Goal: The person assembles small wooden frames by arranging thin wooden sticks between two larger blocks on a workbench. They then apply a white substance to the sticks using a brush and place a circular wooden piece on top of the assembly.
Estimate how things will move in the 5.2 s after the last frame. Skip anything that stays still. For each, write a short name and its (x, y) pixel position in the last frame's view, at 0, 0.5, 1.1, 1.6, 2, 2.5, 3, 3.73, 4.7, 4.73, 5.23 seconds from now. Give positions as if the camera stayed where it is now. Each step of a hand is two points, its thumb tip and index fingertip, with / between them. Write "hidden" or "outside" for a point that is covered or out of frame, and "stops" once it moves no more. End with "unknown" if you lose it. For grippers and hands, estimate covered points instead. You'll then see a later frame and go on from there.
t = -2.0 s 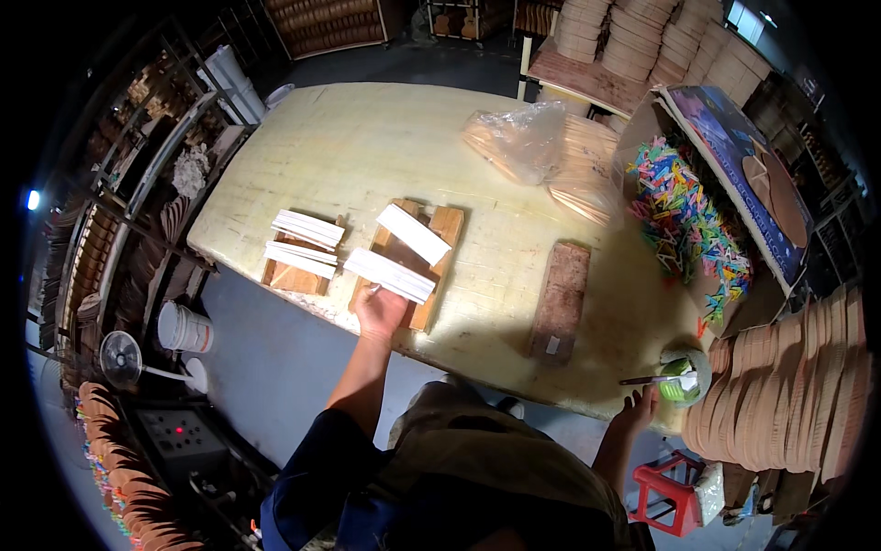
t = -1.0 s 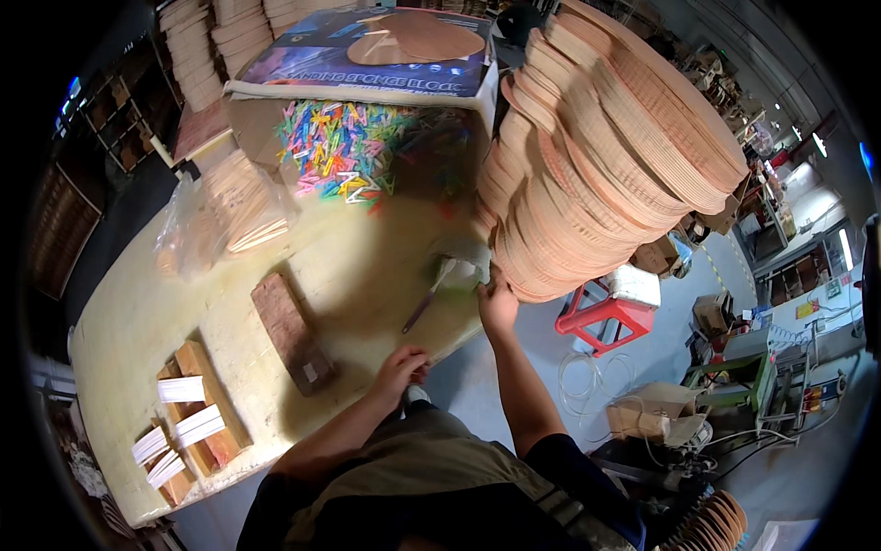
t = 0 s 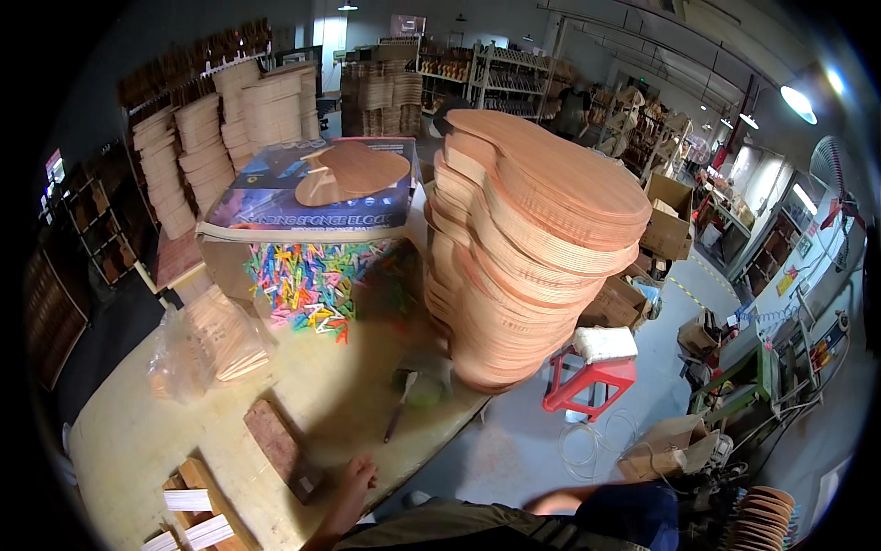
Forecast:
guitar-shaped wooden panel: (557, 165) (557, 165) (557, 165) (557, 165) (557, 165) (557, 165) (557, 165) (552, 163) (613, 99) (601, 100) (317, 485)
left hand: (372, 466)/(373, 459) (351, 499)/(356, 496) (344, 506)/(352, 503) (345, 504)/(350, 500) (338, 506)/(345, 502) (336, 501)/(344, 499) (367, 435)/(368, 445) (556, 257)/(557, 193) (541, 242)/(514, 174) (531, 239)/(492, 170) (293, 491)/(287, 482)
right hand: (516, 503)/(525, 503) (512, 519)/(518, 523) (511, 531)/(517, 533) (510, 533)/(515, 533) (509, 537)/(514, 535) (499, 507)/(503, 498) (634, 164)/(647, 165) (627, 140)/(625, 147) (707, 116)/(703, 106) (718, 124)/(716, 108) (386, 479)/(387, 477)

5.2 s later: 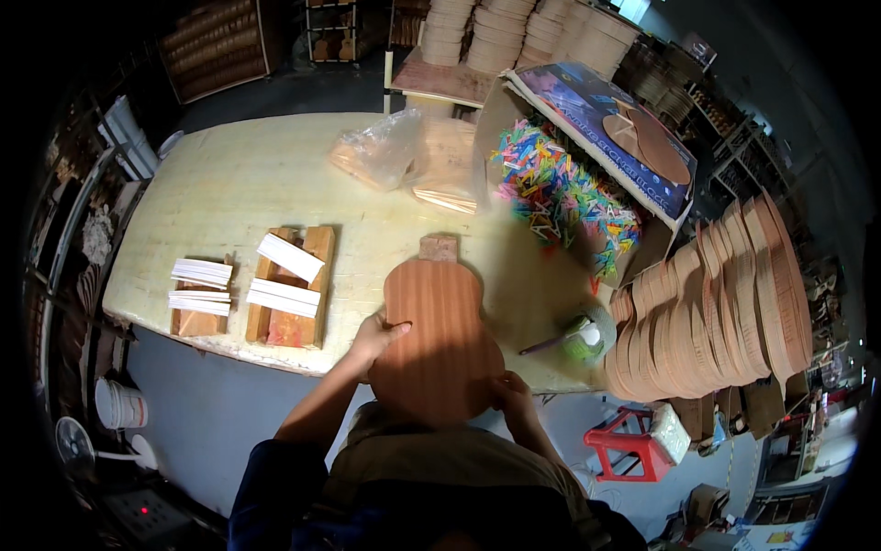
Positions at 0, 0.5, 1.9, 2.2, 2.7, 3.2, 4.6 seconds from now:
guitar-shaped wooden panel: (435, 339) (435, 303) (434, 293) stops
left hand: (408, 327)/(406, 315) (409, 287)/(400, 277) (445, 304)/(437, 271) (441, 295)/(438, 266) (444, 277)/(432, 245) (386, 328)/(372, 303) (357, 340)/(338, 327)
right hand: (493, 381)/(492, 380) (479, 343)/(479, 345) (564, 200)/(574, 199) (534, 203)/(545, 197) (508, 208)/(513, 195) (757, 328)/(746, 281) (511, 290)/(511, 275)

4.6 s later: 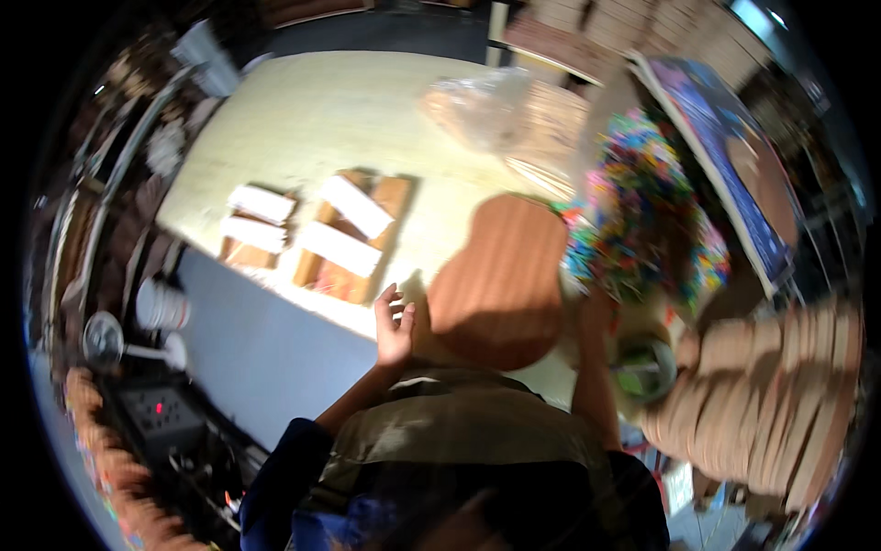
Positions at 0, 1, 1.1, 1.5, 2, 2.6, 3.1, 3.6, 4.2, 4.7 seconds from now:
thin wooden stick: hidden (468, 254) (498, 265) (505, 267) stops
white clothespin: hidden hidden hidden hidden hidden hidden (511, 213) (460, 250) stops
left hand: (410, 307)/(394, 288) (455, 258)/(455, 257) (494, 266)/(494, 264) (508, 268)/(508, 271) (511, 268)/(511, 271) (511, 269)/(510, 270) (512, 271)/(513, 270) (513, 275)/(519, 269) (511, 269)/(511, 268) (511, 271)/(518, 266)
right hand: (585, 293)/(589, 277) (562, 306)/(568, 301) (561, 305)/(568, 299) (579, 287)/(577, 284) (570, 292)/(567, 290) (584, 267)/(591, 260) (512, 211)/(510, 204) (448, 246)/(445, 245) (553, 237)/(552, 218) (589, 272)/(593, 262)

